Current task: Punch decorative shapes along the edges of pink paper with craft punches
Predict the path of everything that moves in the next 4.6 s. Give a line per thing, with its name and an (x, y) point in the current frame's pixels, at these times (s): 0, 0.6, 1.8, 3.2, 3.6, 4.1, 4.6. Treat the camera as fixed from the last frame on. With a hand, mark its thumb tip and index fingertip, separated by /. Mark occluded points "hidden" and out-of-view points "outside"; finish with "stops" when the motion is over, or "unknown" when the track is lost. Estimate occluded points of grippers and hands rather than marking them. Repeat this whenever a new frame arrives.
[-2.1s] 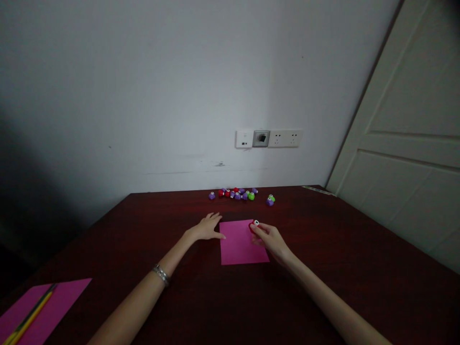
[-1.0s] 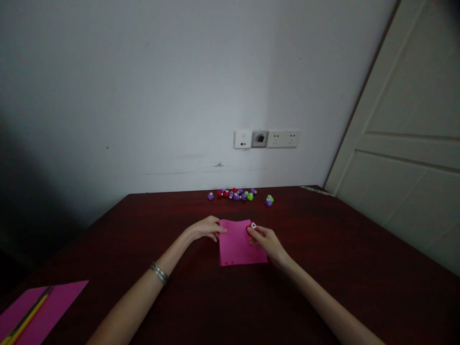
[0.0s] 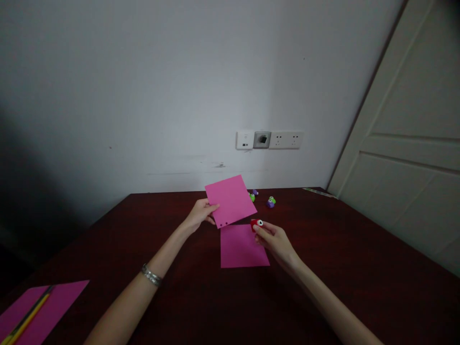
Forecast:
pink paper sheet with punched edge: (231, 200) (242, 203) (244, 203) (241, 208) (246, 211) stops
red craft punch: (256, 224) (247, 234) (246, 236) (250, 231) (249, 231) (248, 232) (248, 235)
left hand: (221, 206)/(221, 206) (229, 208)/(230, 207) (231, 209)/(233, 208) (232, 211)/(233, 211) (235, 214)/(236, 214) stops
right hand: (255, 227)/(251, 226) (244, 242)/(248, 232) (243, 245)/(245, 237) (247, 235)/(247, 233) (246, 235)/(246, 238) (246, 236)/(244, 238) (250, 230)/(245, 236)

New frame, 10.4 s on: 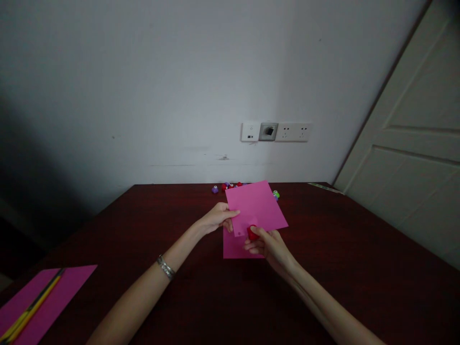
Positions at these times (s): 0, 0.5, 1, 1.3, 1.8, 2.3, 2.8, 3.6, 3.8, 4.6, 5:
pink paper sheet with punched edge: (256, 207) (255, 207) (254, 206) (253, 206) (253, 205) (251, 204) (250, 202) stops
red craft punch: (252, 232) (250, 231) (249, 231) (249, 233) (249, 232) (249, 230) (251, 225) (254, 220) stops
left hand: (241, 213)/(239, 218) (240, 213)/(239, 217) (239, 211)/(239, 216) (239, 210)/(239, 214) (238, 210)/(238, 214) (237, 208)/(238, 212) (237, 206)/(238, 210) (238, 204)/(238, 206) (238, 203)/(238, 205) (238, 203)/(239, 206) (238, 203)/(239, 202)
right hand: (250, 227)/(248, 236) (250, 227)/(247, 235) (249, 227)/(247, 235) (249, 228)/(246, 236) (249, 228)/(245, 234) (250, 225)/(248, 232) (249, 228)/(248, 227) (253, 226)/(249, 224) (252, 226)/(249, 226) (252, 230)/(256, 231) (253, 229)/(257, 234)

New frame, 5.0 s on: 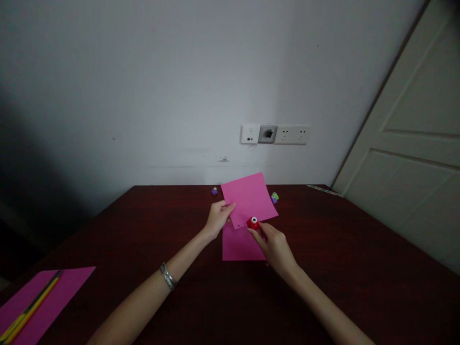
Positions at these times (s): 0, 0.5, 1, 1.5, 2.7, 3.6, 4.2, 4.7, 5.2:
pink paper sheet with punched edge: (249, 200) (246, 202) (247, 201) (247, 199) (234, 191) (229, 189) stops
red craft punch: (253, 223) (252, 224) (252, 225) (254, 223) (269, 216) (277, 208) stops
left hand: (237, 205)/(238, 204) (238, 206)/(236, 203) (238, 205)/(236, 202) (237, 204)/(236, 201) (224, 196)/(224, 192) (218, 195)/(219, 191) stops
right hand: (252, 231)/(256, 236) (251, 233)/(254, 237) (250, 235)/(252, 235) (252, 232)/(253, 229) (267, 219)/(266, 213) (275, 208)/(279, 209) (235, 219)/(231, 216) (230, 214)/(230, 217) (227, 214)/(227, 218)

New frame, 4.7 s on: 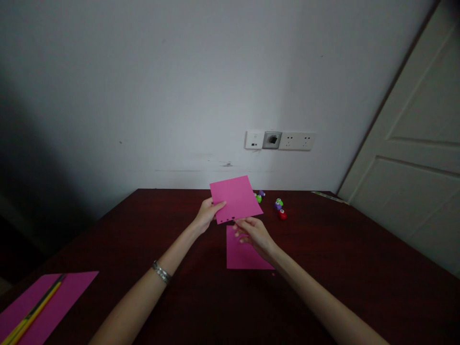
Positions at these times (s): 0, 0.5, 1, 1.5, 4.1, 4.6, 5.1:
pink paper sheet with punched edge: (236, 199) (234, 198) (239, 198) (238, 198) (230, 233) (242, 246) (242, 246)
left hand: (226, 203)/(226, 200) (225, 200)/(225, 198) (231, 203)/(231, 202) (229, 202)/(229, 201) (220, 230)/(221, 229) (222, 220)/(214, 220) (221, 199)/(216, 197)

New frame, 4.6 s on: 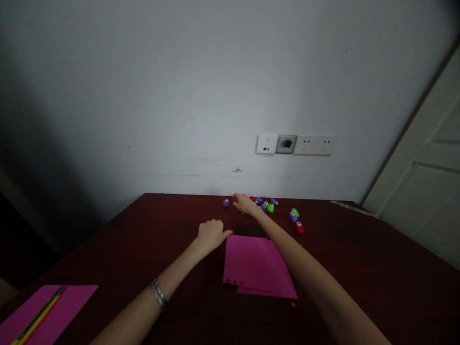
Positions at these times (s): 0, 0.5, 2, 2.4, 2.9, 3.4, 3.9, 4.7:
pink paper sheet with punched edge: (253, 265) (253, 265) (253, 265) (253, 265) (253, 265) (259, 261) (256, 259) (266, 202)
purple craft punch: (226, 203) (226, 203) (268, 245) (281, 242) (278, 247) (277, 249) (277, 249) (284, 253)
left hand: (232, 231)/(222, 231) (230, 207)/(225, 204) (268, 249)/(264, 250) (244, 238)/(233, 240) (234, 245)/(229, 247) (239, 238)/(234, 239) (242, 243)/(239, 244) (249, 204)/(251, 202)
right hand: (232, 204)/(232, 200) (258, 232)/(254, 234) (271, 242)/(265, 248) (283, 241)/(279, 242) (280, 244)/(276, 247) (280, 245)/(275, 248) (280, 246)/(276, 248) (286, 257)/(277, 258)

